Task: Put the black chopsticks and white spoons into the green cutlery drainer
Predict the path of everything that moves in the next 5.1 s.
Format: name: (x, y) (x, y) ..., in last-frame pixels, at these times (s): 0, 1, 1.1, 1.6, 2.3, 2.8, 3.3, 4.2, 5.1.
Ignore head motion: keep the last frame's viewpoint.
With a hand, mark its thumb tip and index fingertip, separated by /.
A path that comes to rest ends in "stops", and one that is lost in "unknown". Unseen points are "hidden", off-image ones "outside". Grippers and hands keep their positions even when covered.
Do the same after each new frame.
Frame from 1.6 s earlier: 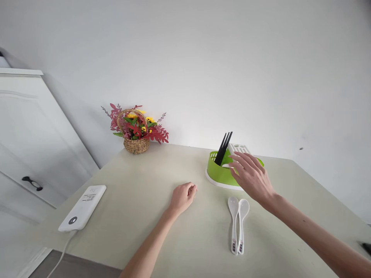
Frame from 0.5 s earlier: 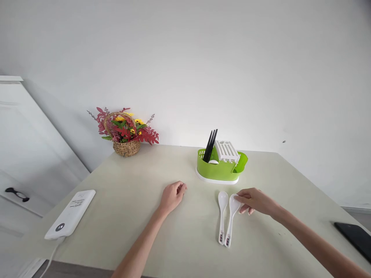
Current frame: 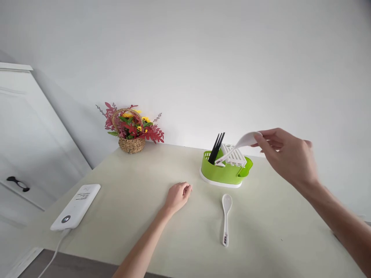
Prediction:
white spoon: (238, 146) (212, 162) stops
white spoon: (226, 217) (226, 217) (226, 217) (226, 217) (227, 168) (213, 149) (207, 156) (243, 155) (243, 155)
right hand: (257, 136)/(256, 138) (214, 162)/(213, 164) (214, 164)/(212, 162) (238, 196)/(235, 193) (236, 159)/(236, 161) (214, 143)/(216, 147) (207, 155)/(206, 153) (248, 181)/(248, 170) (239, 191)/(240, 174)

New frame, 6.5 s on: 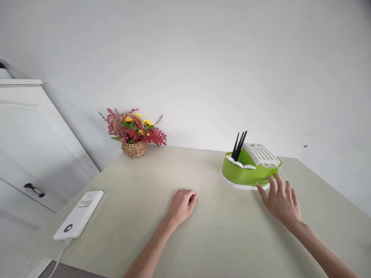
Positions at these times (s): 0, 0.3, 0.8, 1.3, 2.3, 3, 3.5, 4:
green cutlery drainer: (250, 169) (265, 168) (272, 164) (272, 164) (272, 164) (272, 164) (272, 164) (263, 166)
right hand: (260, 188)/(268, 175) (274, 185)/(282, 175) (264, 197)/(280, 183) (233, 194)/(231, 184) (249, 192)/(250, 187) (247, 192)/(246, 186) (291, 181)/(304, 179) (283, 171)/(290, 168)

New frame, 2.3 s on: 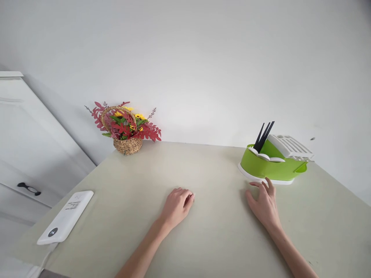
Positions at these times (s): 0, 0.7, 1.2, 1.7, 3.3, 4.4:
green cutlery drainer: (273, 161) (273, 161) (273, 161) (265, 163) (222, 183) (222, 183)
bunch of black chopsticks: (263, 137) (263, 137) (263, 137) (263, 137) (209, 158) (114, 218)
left hand: (192, 196)/(192, 203) (193, 195)/(193, 203) (193, 195)/(191, 203) (192, 195)/(192, 203) (219, 143)/(210, 149) (147, 183)/(138, 187)
right hand: (248, 191)/(250, 185) (246, 191)/(245, 185) (294, 179)/(309, 176) (287, 169)/(294, 164) (226, 229)/(242, 205) (229, 237)/(237, 214)

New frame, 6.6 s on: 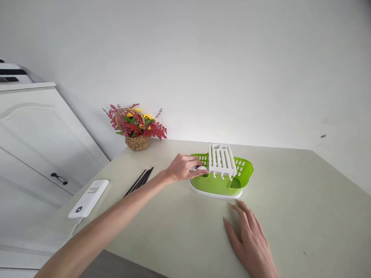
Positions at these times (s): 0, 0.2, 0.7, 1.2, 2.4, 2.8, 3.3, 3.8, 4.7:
green cutlery drainer: (220, 175) (220, 175) (220, 175) (220, 175) (220, 175) (220, 175) (218, 173) (180, 154) (159, 153)
white spoon: hidden hidden hidden (166, 157) (150, 199) (152, 192) stops
white spoon: hidden hidden hidden (162, 166) (142, 205) (143, 199) stops
white spoon: (201, 168) (201, 168) (199, 170) (166, 142) (157, 193) stops
left hand: (208, 173)/(202, 168) (208, 173)/(201, 169) (205, 175)/(200, 171) (156, 125)/(159, 137) (165, 174)/(160, 180) (163, 172)/(163, 172) (248, 184)/(235, 159) (178, 146)/(181, 136) (166, 195)/(173, 192)

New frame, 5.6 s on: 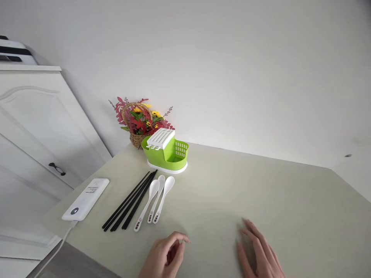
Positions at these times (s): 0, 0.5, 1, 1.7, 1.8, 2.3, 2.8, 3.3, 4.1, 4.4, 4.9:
bunch of black chopsticks: (131, 201) (131, 201) (131, 201) (131, 201) (131, 201) (133, 200) (130, 191) (184, 208) (207, 221) (209, 223) (210, 224)
left hand: (188, 241)/(191, 249) (186, 234)/(187, 242) (184, 238)/(187, 242) (149, 228)/(153, 222) (133, 216)/(133, 207) (130, 213)/(125, 209) (123, 209)/(124, 198) (174, 222)/(175, 214) (199, 238)/(201, 222) (209, 237)/(208, 227) (213, 242)/(209, 236)

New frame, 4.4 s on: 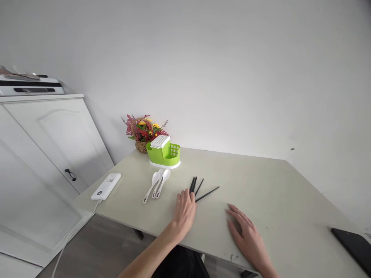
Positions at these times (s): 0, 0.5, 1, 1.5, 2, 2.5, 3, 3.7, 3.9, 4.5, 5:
white spoon: (158, 183) (158, 183) (158, 183) (158, 183) (158, 183) (159, 181) (166, 181) (214, 195) (223, 200) (226, 200) (228, 201)
white spoon: (151, 186) (151, 186) (151, 186) (151, 186) (151, 186) (154, 182) (164, 181) (213, 194) (221, 200) stops
white spoon: (163, 182) (163, 182) (163, 182) (163, 182) (163, 182) (164, 181) (169, 180) (217, 196) (225, 201) (229, 200) (231, 201)
left hand: (193, 202)/(194, 198) (196, 205)/(194, 203) (195, 207)/(193, 206) (195, 205)/(192, 206) (188, 203)/(184, 191) (163, 189)/(150, 185) (161, 192)/(164, 188) (208, 205)/(213, 200) (216, 216)/(222, 206) (218, 226)/(223, 208) (222, 221)/(222, 211)
right hand: (230, 221)/(226, 211) (230, 222)/(226, 212) (230, 222)/(226, 211) (230, 222)/(227, 211) (230, 223)/(227, 212) (231, 222)/(227, 212) (230, 222)/(226, 212) (232, 221)/(229, 210) (234, 220)/(233, 208) stops

